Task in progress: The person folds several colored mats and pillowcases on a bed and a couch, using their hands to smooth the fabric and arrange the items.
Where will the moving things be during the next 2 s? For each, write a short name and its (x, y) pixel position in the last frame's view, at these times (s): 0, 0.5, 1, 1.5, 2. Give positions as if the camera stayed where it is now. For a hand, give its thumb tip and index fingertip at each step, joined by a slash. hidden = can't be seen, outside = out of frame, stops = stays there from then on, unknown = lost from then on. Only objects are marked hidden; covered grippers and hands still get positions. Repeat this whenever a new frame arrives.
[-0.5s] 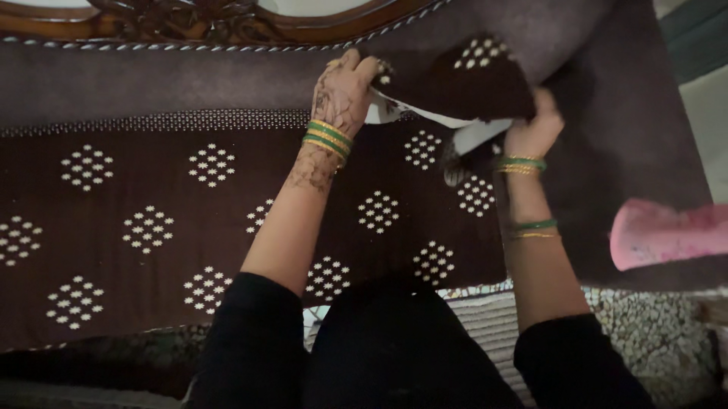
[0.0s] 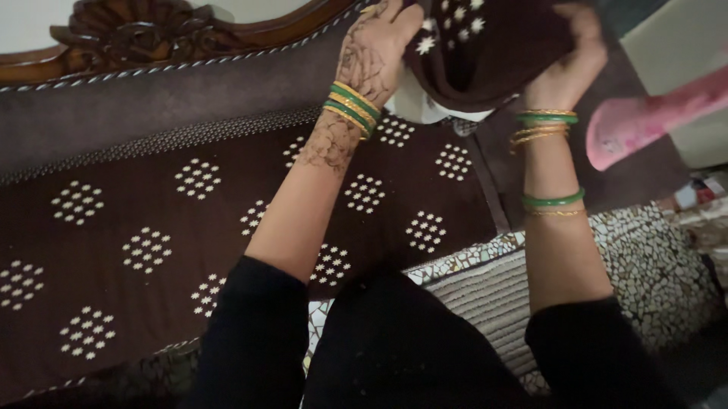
brown and white patterned cloth cover: (472, 62) (433, 89) (513, 133) (726, 264) outside
right hand: (544, 27)/(554, 9) (529, 63)/(536, 60) (610, 127)/(622, 114) outside outside

